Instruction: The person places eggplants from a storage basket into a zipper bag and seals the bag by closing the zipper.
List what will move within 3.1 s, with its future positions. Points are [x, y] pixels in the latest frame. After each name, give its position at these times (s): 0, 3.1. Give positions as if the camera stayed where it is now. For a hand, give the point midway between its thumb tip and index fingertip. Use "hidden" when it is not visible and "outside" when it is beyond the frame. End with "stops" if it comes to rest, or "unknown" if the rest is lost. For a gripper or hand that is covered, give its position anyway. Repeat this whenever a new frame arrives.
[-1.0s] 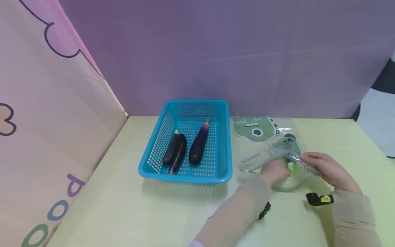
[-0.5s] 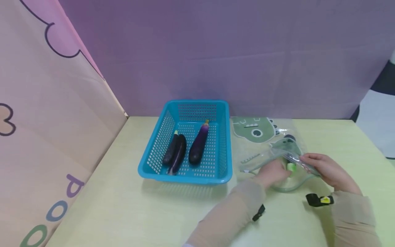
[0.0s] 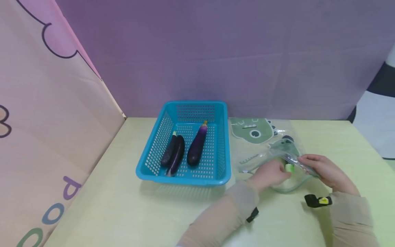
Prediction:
left hand: [288, 177] [264, 139]

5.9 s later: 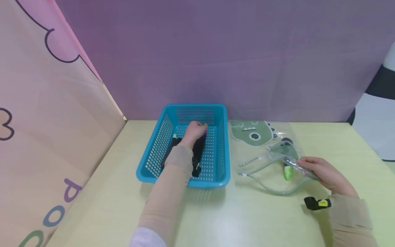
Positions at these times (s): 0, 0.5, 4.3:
large purple eggplant: [199, 146] [198, 146] [204, 138]

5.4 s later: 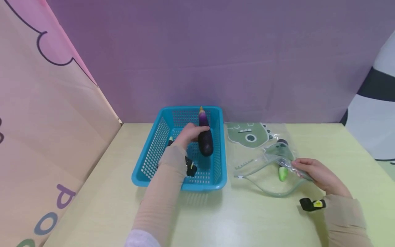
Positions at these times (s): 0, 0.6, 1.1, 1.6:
left hand: [206, 129] [210, 127] [213, 124] unknown

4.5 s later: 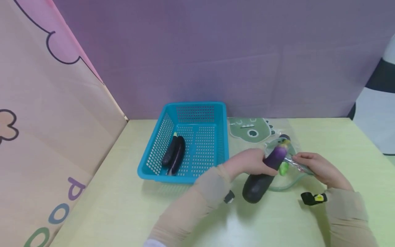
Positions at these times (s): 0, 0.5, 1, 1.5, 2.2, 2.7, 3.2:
large purple eggplant: [265, 173] [261, 183] [258, 189] [260, 191] [266, 189] [267, 189] [269, 187]
left hand: [273, 171] [268, 181] [264, 186] [268, 186] [274, 185] [275, 182] [276, 182]

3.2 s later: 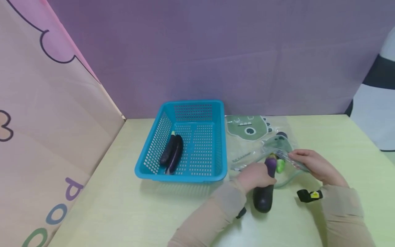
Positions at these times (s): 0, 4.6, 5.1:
large purple eggplant: [266, 185] [272, 159] [273, 157]
left hand: [273, 179] [271, 156] [272, 153]

